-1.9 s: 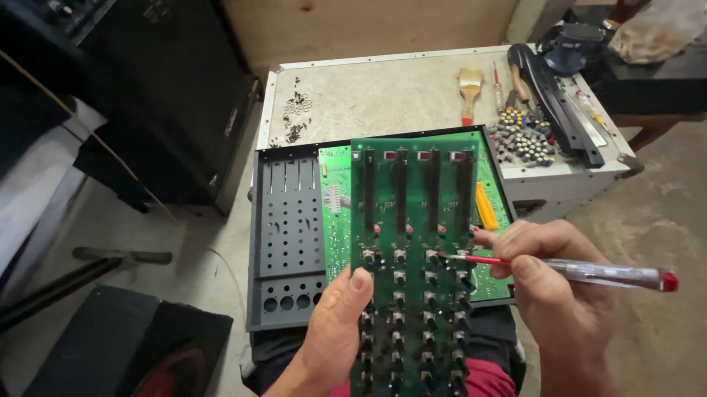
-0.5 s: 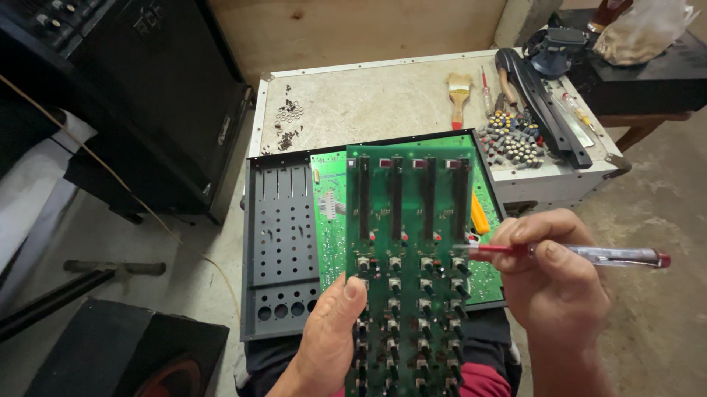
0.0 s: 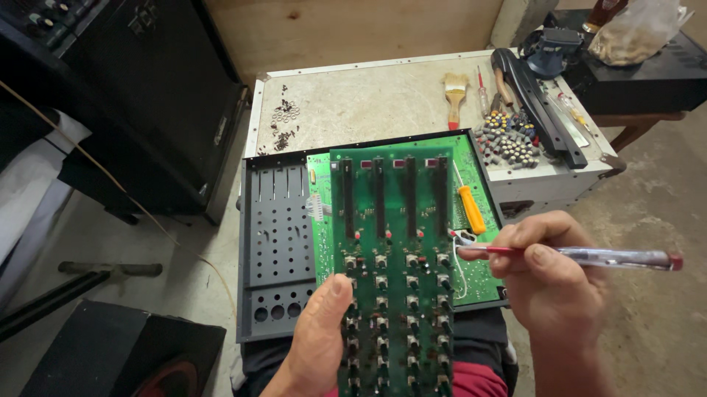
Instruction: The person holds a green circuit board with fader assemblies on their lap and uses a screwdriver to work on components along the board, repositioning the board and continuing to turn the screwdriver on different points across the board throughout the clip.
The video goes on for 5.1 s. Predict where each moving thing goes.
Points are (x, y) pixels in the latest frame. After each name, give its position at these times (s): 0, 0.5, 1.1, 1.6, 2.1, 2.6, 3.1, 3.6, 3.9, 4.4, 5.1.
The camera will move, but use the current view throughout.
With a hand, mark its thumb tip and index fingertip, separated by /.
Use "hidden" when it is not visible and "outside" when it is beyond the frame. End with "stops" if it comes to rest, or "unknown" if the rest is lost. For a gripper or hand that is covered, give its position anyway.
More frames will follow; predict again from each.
dark green fader circuit board: (394, 273) (394, 276) (388, 278) (388, 277) (384, 280) (384, 284) (385, 278) (384, 278) (383, 285) (385, 287) (385, 292)
clear and red tester screwdriver: (574, 256) (541, 268) (537, 271) (530, 270) (523, 276) (541, 272) (529, 262) (528, 265) (596, 282) (574, 271) (563, 280)
left hand: (341, 276)/(377, 274) (339, 283)/(373, 266) (332, 290)/(368, 265) (331, 289)/(368, 264) (328, 289)/(367, 271) (327, 283)/(374, 279) (328, 287)/(371, 274) (327, 289)/(368, 272) (325, 288)/(370, 285) (327, 292)/(374, 283) (326, 300)/(367, 290)
right hand: (539, 246)/(524, 245) (480, 264)/(480, 254) (474, 267)/(476, 264) (468, 263)/(471, 253) (462, 266)/(466, 258) (486, 266)/(486, 251) (476, 255)/(474, 250) (476, 256)/(476, 253) (535, 265)/(529, 262) (515, 268)/(512, 257) (506, 275)/(500, 260)

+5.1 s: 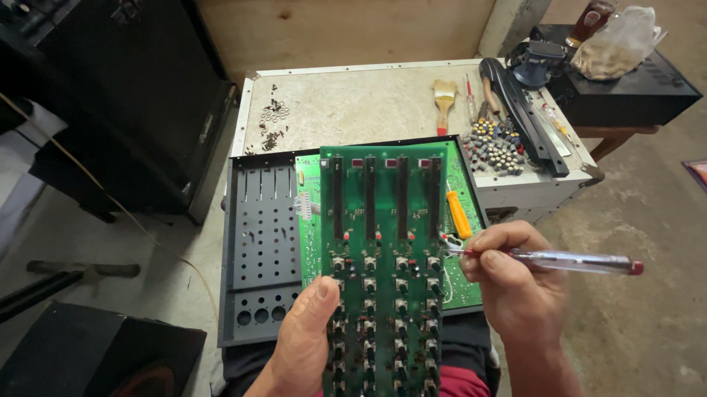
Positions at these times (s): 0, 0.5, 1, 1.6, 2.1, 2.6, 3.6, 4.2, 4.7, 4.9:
dark green fader circuit board: (384, 272) (380, 280) (371, 290) (371, 292) (365, 293) (365, 292) (365, 290) (361, 290) stops
clear and red tester screwdriver: (547, 260) (523, 305) (489, 324) (440, 332) (442, 306) (434, 304) (444, 295) (436, 300) (462, 304) (425, 309)
left hand: (330, 279)/(367, 271) (322, 293)/(363, 272) (313, 305)/(355, 279) (316, 305)/(355, 283) (311, 306)/(355, 288) (312, 303)/(356, 282) (312, 306)/(355, 288) stops
right hand: (495, 258)/(490, 244) (475, 294)/(483, 277) (443, 299)/(462, 284) (398, 333)/(396, 305) (400, 309)/(393, 285) (391, 306)/(384, 285) (401, 296)/(393, 274) (399, 299)/(389, 279) (413, 296)/(414, 276) (380, 305)/(378, 282)

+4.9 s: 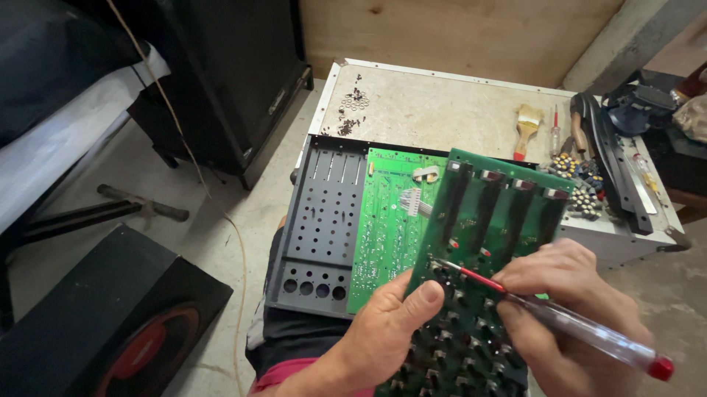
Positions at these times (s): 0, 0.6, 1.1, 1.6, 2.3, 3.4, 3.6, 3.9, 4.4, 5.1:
dark green fader circuit board: (477, 283) (477, 287) (469, 305) (464, 301) (464, 297) stops
clear and red tester screwdriver: (557, 315) (614, 322) (613, 326) (576, 330) (562, 343) (567, 340) (558, 335) (556, 331) (550, 329) (561, 329)
left hand: (433, 285)/(462, 281) (429, 288)/(456, 273) (422, 295)/(451, 288) (418, 292)/(446, 285) (418, 293)/(448, 282) (416, 293)/(448, 283) (417, 291)/(448, 282) (416, 293)/(446, 282) (419, 292)/(452, 285) (421, 287)/(452, 280)
right hand: (505, 302)/(516, 282) (575, 321)/(584, 311) (599, 332)/(580, 311) (543, 321)/(543, 305) (521, 333)/(528, 318) (532, 327)/(556, 312) (522, 320)/(548, 311) (520, 322)/(546, 308) (512, 314)/(531, 311) (533, 322)/(540, 311)

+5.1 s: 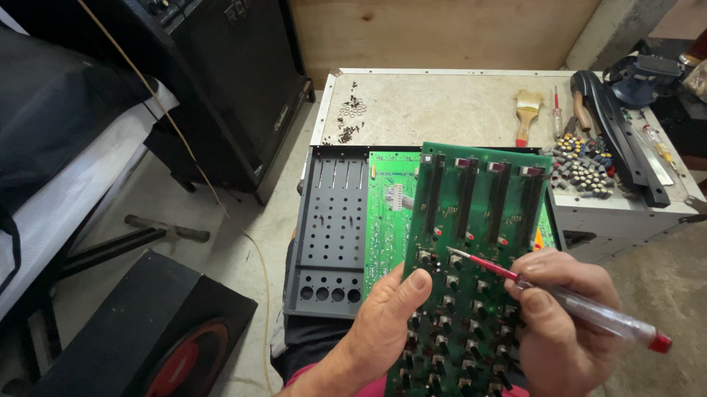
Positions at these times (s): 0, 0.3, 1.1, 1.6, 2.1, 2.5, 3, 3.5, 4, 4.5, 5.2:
dark green fader circuit board: (466, 272) (466, 272) (466, 275) (466, 276) (466, 276) (466, 276) (468, 276) (468, 278) (475, 295) (485, 298) (394, 271)
clear and red tester screwdriver: (561, 297) (557, 297) (552, 300) (544, 296) (538, 295) (538, 296) (542, 296) (561, 297) (593, 287) (580, 326) (482, 239)
left hand: (421, 271)/(454, 262) (420, 270)/(453, 261) (420, 274)/(453, 268) (421, 274)/(454, 266) (422, 274)/(453, 265) (421, 273)/(453, 266) (422, 274)/(454, 265) (424, 275)/(457, 269) (426, 275)/(465, 288) (433, 287)/(472, 287) (355, 254)/(389, 258)
right hand: (533, 293)/(540, 282) (532, 294)/(536, 280) (525, 301)/(534, 284) (513, 290)/(521, 284) (507, 288)/(517, 279) (509, 287)/(521, 281) (513, 289)/(522, 284) (533, 293)/(538, 285) (580, 283)/(572, 263) (535, 301)/(549, 284) (458, 233)/(454, 219)

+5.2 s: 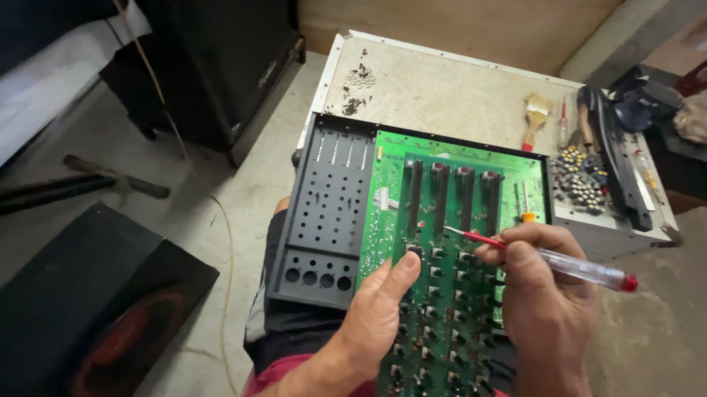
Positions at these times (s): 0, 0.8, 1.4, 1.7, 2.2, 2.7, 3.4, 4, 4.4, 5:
dark green fader circuit board: (445, 277) (405, 257) (403, 254) (401, 253) (410, 279) (432, 284) (434, 261) (432, 261) (431, 263) (434, 269)
clear and red tester screwdriver: (544, 258) (486, 247) (481, 252) (478, 258) (502, 251) (537, 270) (534, 264) (521, 277) (528, 284) (549, 281)
left hand: (409, 256)/(436, 261) (371, 243)/(401, 247) (369, 243)/(401, 246) (368, 243)/(398, 243) (356, 247)/(403, 262) (376, 254)/(421, 263) (383, 251)/(423, 258) (384, 250)/(423, 255) (380, 252)/(421, 262) (384, 257)/(419, 269)
right hand: (519, 249)/(514, 234) (458, 240)/(458, 232) (451, 240)/(453, 235) (446, 245)/(449, 241) (488, 248)/(484, 233) (517, 260)/(509, 254) (500, 252)/(499, 244) (484, 262)/(489, 260) (492, 263)/(494, 260) (511, 262)/(515, 255)

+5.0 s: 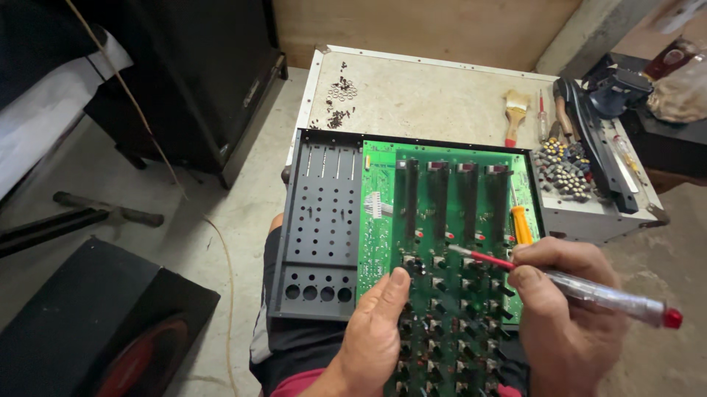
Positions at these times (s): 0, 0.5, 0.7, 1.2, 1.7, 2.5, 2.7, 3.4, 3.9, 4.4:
clear and red tester screwdriver: (568, 283) (562, 284) (559, 284) (569, 280) (567, 281) (566, 275) (562, 276) (563, 275) (567, 276) (570, 269)
right hand: (528, 268)/(531, 260) (523, 267)/(525, 263) (517, 268)/(524, 264) (534, 263)/(534, 262) (529, 262)/(532, 258) (532, 257)/(533, 258) (526, 257)/(527, 258) (530, 258)/(530, 257) (535, 259)/(536, 257) (536, 254)/(536, 256)

